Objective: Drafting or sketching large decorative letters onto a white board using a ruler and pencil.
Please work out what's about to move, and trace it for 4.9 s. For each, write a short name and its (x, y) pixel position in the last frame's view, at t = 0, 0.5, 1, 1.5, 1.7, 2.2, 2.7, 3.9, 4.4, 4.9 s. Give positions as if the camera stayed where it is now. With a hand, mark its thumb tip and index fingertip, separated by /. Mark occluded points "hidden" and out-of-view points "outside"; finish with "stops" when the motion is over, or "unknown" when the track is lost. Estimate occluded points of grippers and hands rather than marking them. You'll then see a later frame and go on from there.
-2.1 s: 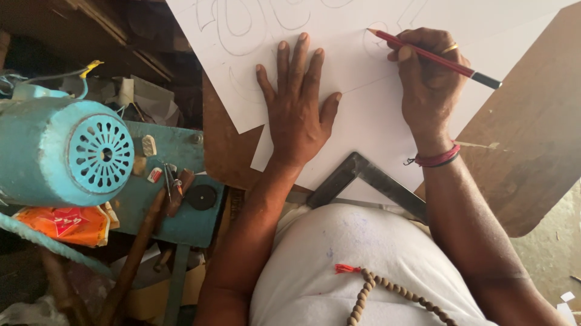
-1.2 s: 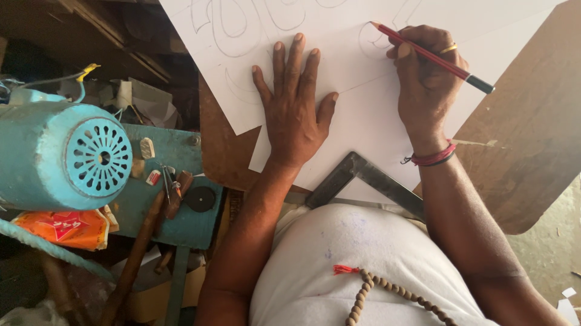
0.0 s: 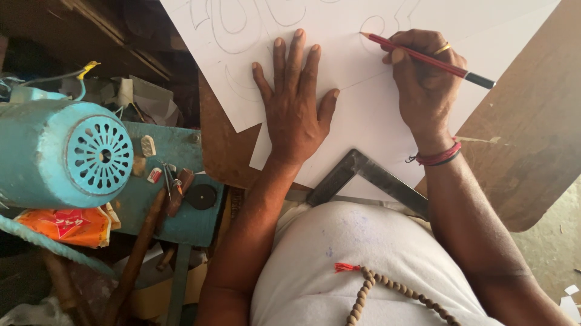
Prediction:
red pencil with black end: (428, 59) (469, 58) (484, 64) (453, 36) (449, 35) (446, 35) (445, 33) (449, 32) (455, 29) (465, 29)
left hand: (338, 90)/(314, 48) (335, 91)/(313, 47) (335, 71)/(315, 20) (337, 74)/(319, 25) stops
right hand: (395, 49)/(397, 45) (433, 47)/(436, 42) (450, 57)/(455, 52) (421, 22)/(427, 16) (416, 23)/(421, 17) (413, 22)/(418, 15) (413, 19)/(418, 12) (416, 18)/(420, 9) (424, 15)/(430, 5) (433, 16)/(439, 8)

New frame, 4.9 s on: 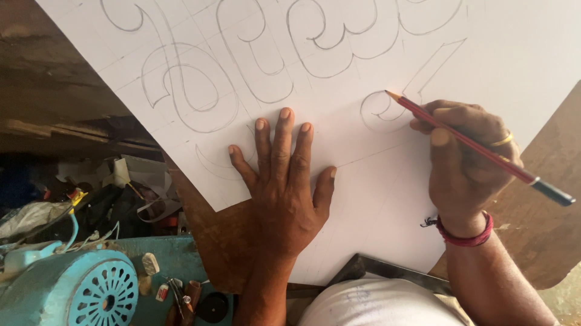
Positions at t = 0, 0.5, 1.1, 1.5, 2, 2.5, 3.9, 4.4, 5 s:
red pencil with black end: (479, 147) (457, 152) (470, 149) (484, 153) (461, 151) (454, 159) (459, 179) (473, 183) (506, 159)
right hand: (437, 127)/(444, 114) (414, 131)/(421, 119) (431, 129)/(437, 117) (442, 132)/(448, 121) (418, 132)/(423, 120) (408, 138)/(413, 129) (414, 157)/(421, 150) (429, 162)/(436, 154) (470, 137)/(477, 125)

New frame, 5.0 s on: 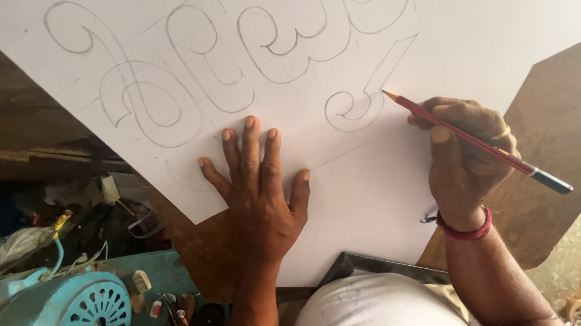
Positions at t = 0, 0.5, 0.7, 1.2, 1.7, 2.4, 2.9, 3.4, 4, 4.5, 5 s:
red pencil with black end: (477, 140) (474, 138) (477, 140) (474, 149) (472, 160) (460, 172) (453, 176) (494, 129) (487, 135) (488, 137) (486, 143)
right hand: (440, 122)/(445, 109) (439, 121)/(443, 106) (441, 122)/(445, 107) (440, 132)/(444, 120) (436, 140)/(439, 129) (422, 154)/(423, 145) (417, 160)/(414, 148) (450, 112)/(454, 106) (445, 115)/(447, 110) (444, 118)/(449, 109) (444, 124)/(449, 117)

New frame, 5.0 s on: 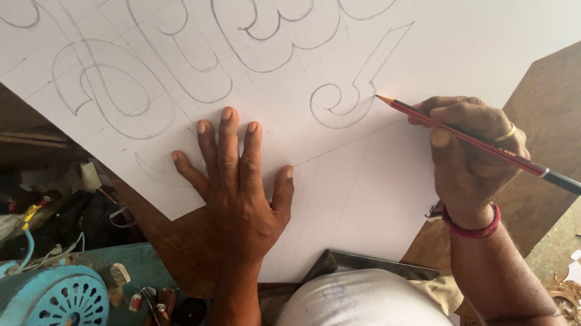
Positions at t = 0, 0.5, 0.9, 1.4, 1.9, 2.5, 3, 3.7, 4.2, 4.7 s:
red pencil with black end: (478, 142) (476, 145) (477, 145) (473, 155) (442, 169) (476, 145) (432, 147) (436, 144) (452, 134) (461, 127)
large white sheet with sketched letters: (304, 57) (304, 57) (304, 57) (304, 57) (304, 57) (292, 64) (285, 74) stops
left hand: (288, 167)/(253, 126) (288, 168)/(252, 127) (289, 168)/(253, 125) (289, 166)/(253, 125) (289, 165)/(251, 124) (248, 171)/(218, 127) (275, 165)/(230, 129) stops
right hand: (436, 122)/(441, 113) (434, 127)/(440, 114) (435, 127)/(439, 118) (428, 136)/(432, 125) (401, 151)/(403, 143) (442, 142)/(447, 119) (393, 136)/(400, 127) (394, 132)/(401, 120) (412, 123)/(421, 106) (425, 112)/(433, 100)

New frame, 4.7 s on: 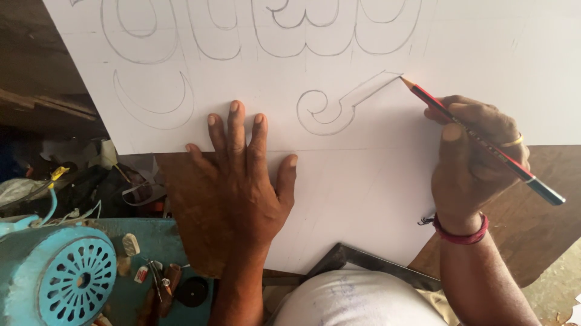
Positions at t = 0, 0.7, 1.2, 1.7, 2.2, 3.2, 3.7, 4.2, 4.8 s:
red pencil with black end: (481, 139) (447, 158) (460, 152) (440, 153) (423, 155) (445, 146) (470, 137) (448, 146) (463, 137)
right hand: (448, 122)/(457, 112) (413, 139)/(425, 129) (424, 133)/(437, 122) (410, 133)/(419, 125) (388, 136)/(398, 127) (415, 125)/(426, 115) (440, 120)/(453, 109) (418, 127)/(428, 114) (434, 118)/(445, 105)

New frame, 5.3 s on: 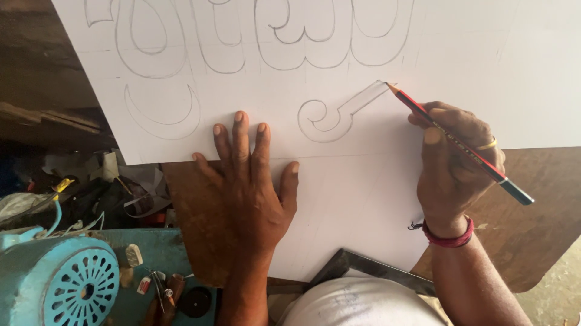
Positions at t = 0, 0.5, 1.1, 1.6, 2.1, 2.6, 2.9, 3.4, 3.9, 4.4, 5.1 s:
red pencil with black end: (459, 142) (426, 160) (421, 157) (424, 159) (420, 157) (424, 162) (424, 167) (416, 175) (401, 166) (457, 166) (434, 185)
large white sheet with sketched letters: (320, 79) (320, 79) (320, 79) (320, 79) (320, 79) (320, 79) (320, 79) (320, 79) (320, 79) (320, 79) (360, 55)
left hand: (296, 165)/(264, 128) (298, 161)/(264, 123) (299, 162)/(263, 123) (298, 162)/(263, 123) (299, 161)/(264, 122) (298, 161)/(263, 122) (299, 160)/(263, 122) (300, 160)/(263, 122) (303, 162)/(269, 121) (302, 163)/(269, 122) (146, 156)/(112, 137)
right hand: (432, 126)/(443, 113) (399, 149)/(407, 140) (391, 144)/(400, 131) (391, 145)/(401, 135) (389, 145)/(399, 132) (392, 145)/(401, 136) (394, 148)/(400, 139) (381, 159)/(388, 148) (369, 151)/(375, 139) (421, 178)/(432, 155) (400, 181)/(414, 163)

